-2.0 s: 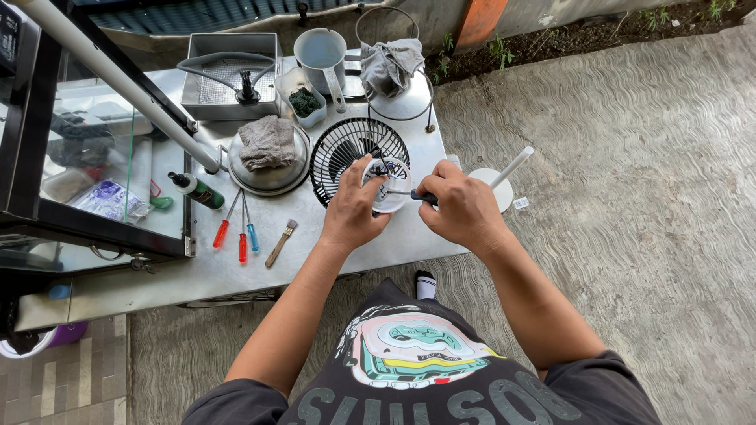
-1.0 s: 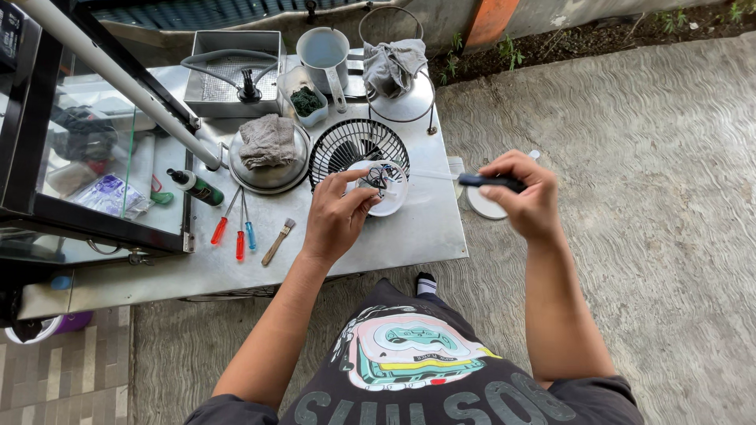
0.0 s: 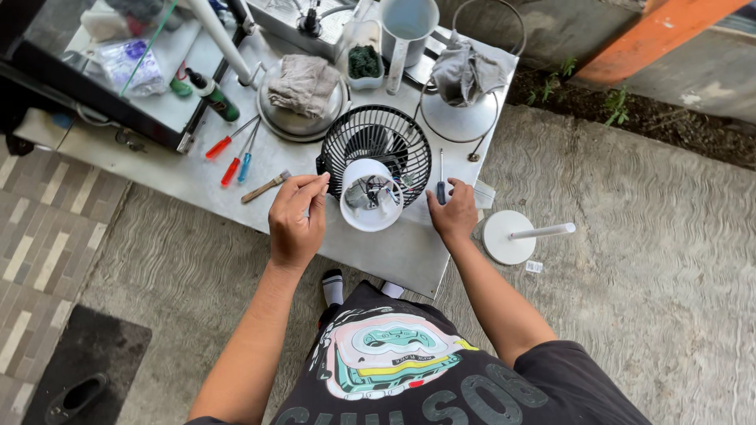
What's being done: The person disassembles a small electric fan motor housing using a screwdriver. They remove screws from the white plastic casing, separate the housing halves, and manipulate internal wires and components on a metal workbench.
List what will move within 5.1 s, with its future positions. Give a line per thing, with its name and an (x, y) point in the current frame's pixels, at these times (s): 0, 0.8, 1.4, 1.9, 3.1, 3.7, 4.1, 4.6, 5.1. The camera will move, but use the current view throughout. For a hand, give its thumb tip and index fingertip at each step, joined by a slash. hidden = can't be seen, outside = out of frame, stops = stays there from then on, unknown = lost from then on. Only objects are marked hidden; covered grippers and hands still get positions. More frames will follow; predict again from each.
dark-handled screwdriver: (441, 185) hidden hidden hidden hidden hidden hidden (432, 188) (438, 164)
small metal screw: (327, 177) (161, 270) (78, 238) outside hidden hidden hidden hidden hidden
left hand: (323, 185)/(325, 174) (162, 269)/(147, 273) (47, 248)/(31, 246) outside (121, 197)/(123, 189) (267, 209)/(267, 203) (320, 182)/(324, 156) (366, 178)/(373, 144) (375, 203)/(338, 120)
right hand: (430, 193)/(451, 181) (234, 232)/(229, 226) (107, 228)/(110, 231) (32, 1)/outside (217, 222)/(228, 216) (336, 263)/(347, 256) (401, 224)/(414, 213) (417, 195)/(440, 176) (442, 177)/(450, 168)

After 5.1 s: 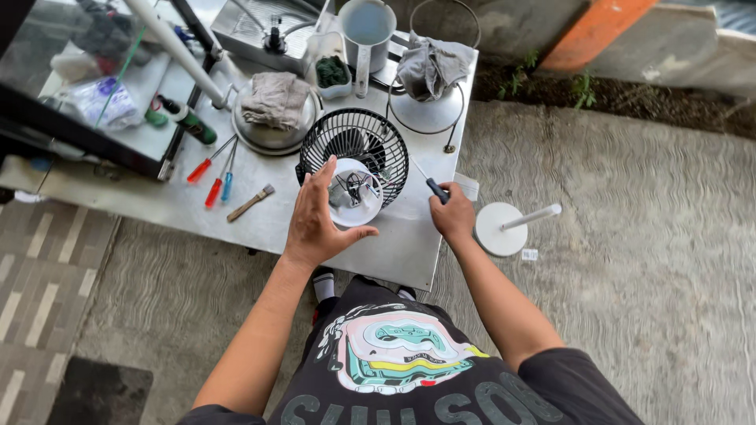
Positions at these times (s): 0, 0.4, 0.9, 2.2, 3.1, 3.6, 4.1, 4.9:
dark-handled screwdriver: (431, 184) (422, 180) (388, 229) (370, 252) (364, 256) (364, 255) (360, 253) (368, 256)
small fan with white motor housing and black grille: (354, 175) (354, 175) (279, 245) (258, 271) (266, 261) stops
left hand: (376, 236)/(331, 162) (366, 225)/(314, 156) (356, 229)/(323, 171) (368, 243)/(345, 189) (361, 247)/(350, 188) stops
right hand: (436, 196)/(442, 187) (436, 197)/(436, 182) (396, 239)/(408, 226) (361, 263)/(380, 258) (360, 269)/(370, 262) (361, 262)/(376, 264) (362, 265)/(370, 264) (367, 264)/(385, 255)

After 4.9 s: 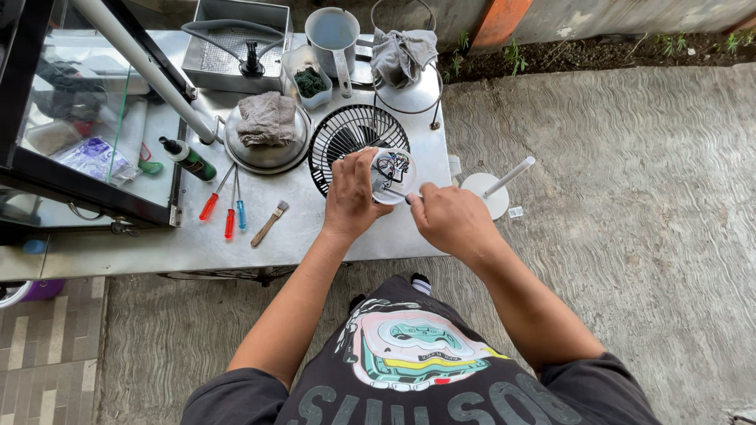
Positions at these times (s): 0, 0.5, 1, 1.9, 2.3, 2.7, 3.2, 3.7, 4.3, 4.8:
right hand: (411, 203)/(422, 194) (412, 204)/(429, 208) (412, 197)/(428, 206) (407, 217)/(415, 199) (418, 215)/(407, 204) (413, 206)/(417, 205) (414, 211)/(413, 203) (411, 209)/(413, 204) (420, 213)/(404, 203) (427, 211)/(411, 202)

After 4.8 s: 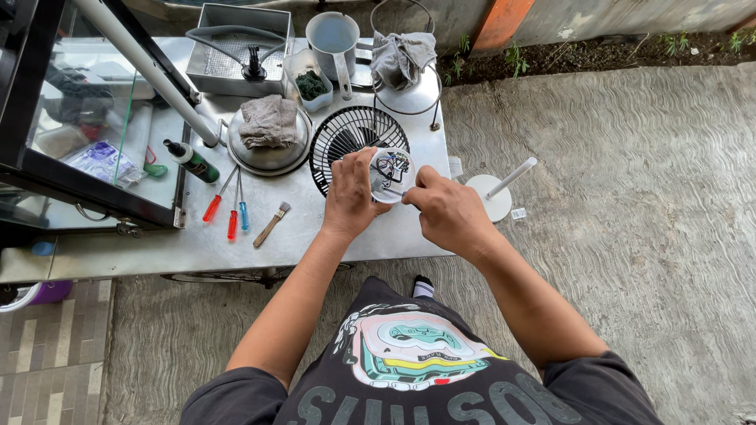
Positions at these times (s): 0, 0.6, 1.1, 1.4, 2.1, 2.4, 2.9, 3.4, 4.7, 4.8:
dark-handled screwdriver: (404, 196) (412, 196) (416, 197) (432, 199) (479, 165) (482, 111) (416, 106) (426, 87) stops
small fan with white motor housing and black grille: (372, 162) (374, 162) (375, 162) (373, 162) (367, 141) stops
small metal screw: hidden hidden hidden (388, 192) (398, 192) (387, 164) (366, 154) (349, 166) (159, 287) (153, 270)
left hand: (389, 209)/(374, 151) (393, 208)/(375, 150) (394, 205)/(376, 150) (398, 205)/(373, 150) (391, 199)/(398, 184) (387, 173)/(384, 165) (359, 166)/(362, 157) (353, 175)/(345, 167) (160, 297)/(153, 293) (141, 287)/(137, 283)
right hand: (424, 208)/(408, 199) (417, 210)/(409, 188) (425, 209)/(419, 201) (437, 207)/(434, 198) (472, 201)/(468, 186) (472, 151)/(464, 145) (403, 163)/(397, 144) (408, 140)/(409, 134) (178, 285)/(164, 284) (165, 267)/(151, 264)

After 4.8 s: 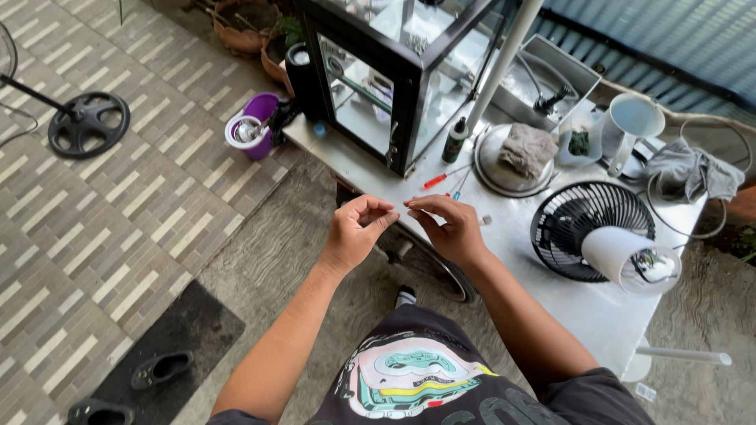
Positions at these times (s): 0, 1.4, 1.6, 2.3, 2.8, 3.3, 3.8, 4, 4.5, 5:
dark-handled screwdriver: (746, 234) (746, 234) (746, 234) (746, 234) (746, 234) (712, 233) (679, 231) (711, 232) outside outside
small fan with white motor housing and black grille: (607, 244) (607, 244) (607, 244) (607, 244) (607, 244) (607, 244) (607, 244) (607, 244) (627, 222) (629, 230)
left hand: (394, 214)/(391, 209) (443, 153)/(450, 151) (459, 182)/(464, 182) (574, 258)/(574, 254) (657, 219)/(656, 215) (660, 212)/(653, 212) (625, 218)/(622, 215) (638, 230)/(627, 205) (627, 273)/(630, 207) (622, 280)/(633, 215)
right hand: (416, 213)/(413, 204) (474, 154)/(479, 151) (489, 197)/(490, 197) (582, 320)/(585, 310) (660, 322)/(653, 306) (636, 266)/(643, 261) (636, 251)/(626, 246) (658, 260)/(642, 250) (688, 279)/(704, 269) (694, 284)/(713, 275)

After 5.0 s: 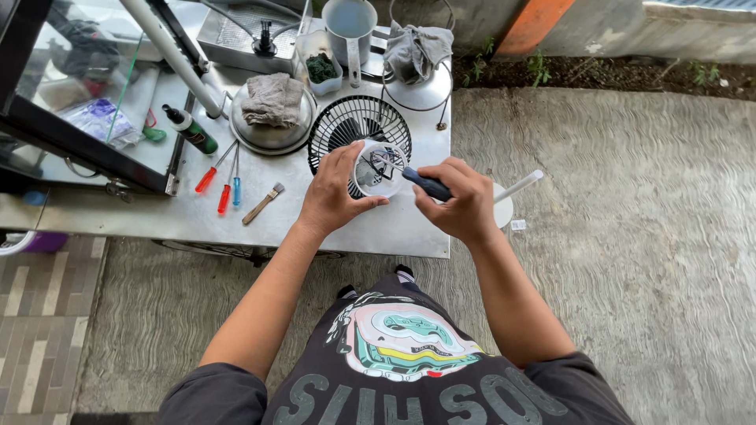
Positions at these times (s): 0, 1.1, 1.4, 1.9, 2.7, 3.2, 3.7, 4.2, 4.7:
dark-handled screwdriver: (411, 175) (387, 176) (389, 170) (391, 170) (382, 167) (380, 169) stops
left hand: (386, 205)/(359, 142) (385, 213)/(360, 147) (385, 213)/(360, 147) (384, 219)/(364, 149) (383, 217)/(367, 155) (383, 214)/(367, 154) (390, 221)/(372, 155) (386, 181)/(391, 161) (383, 173)/(374, 158)
right hand: (418, 188)/(424, 172) (395, 185)/(401, 173) (397, 179)/(405, 168) (382, 163)/(397, 168) (382, 168)/(403, 189) (366, 182)/(384, 156) (398, 192)/(386, 194) (403, 183)/(387, 171) (379, 177)/(398, 173)

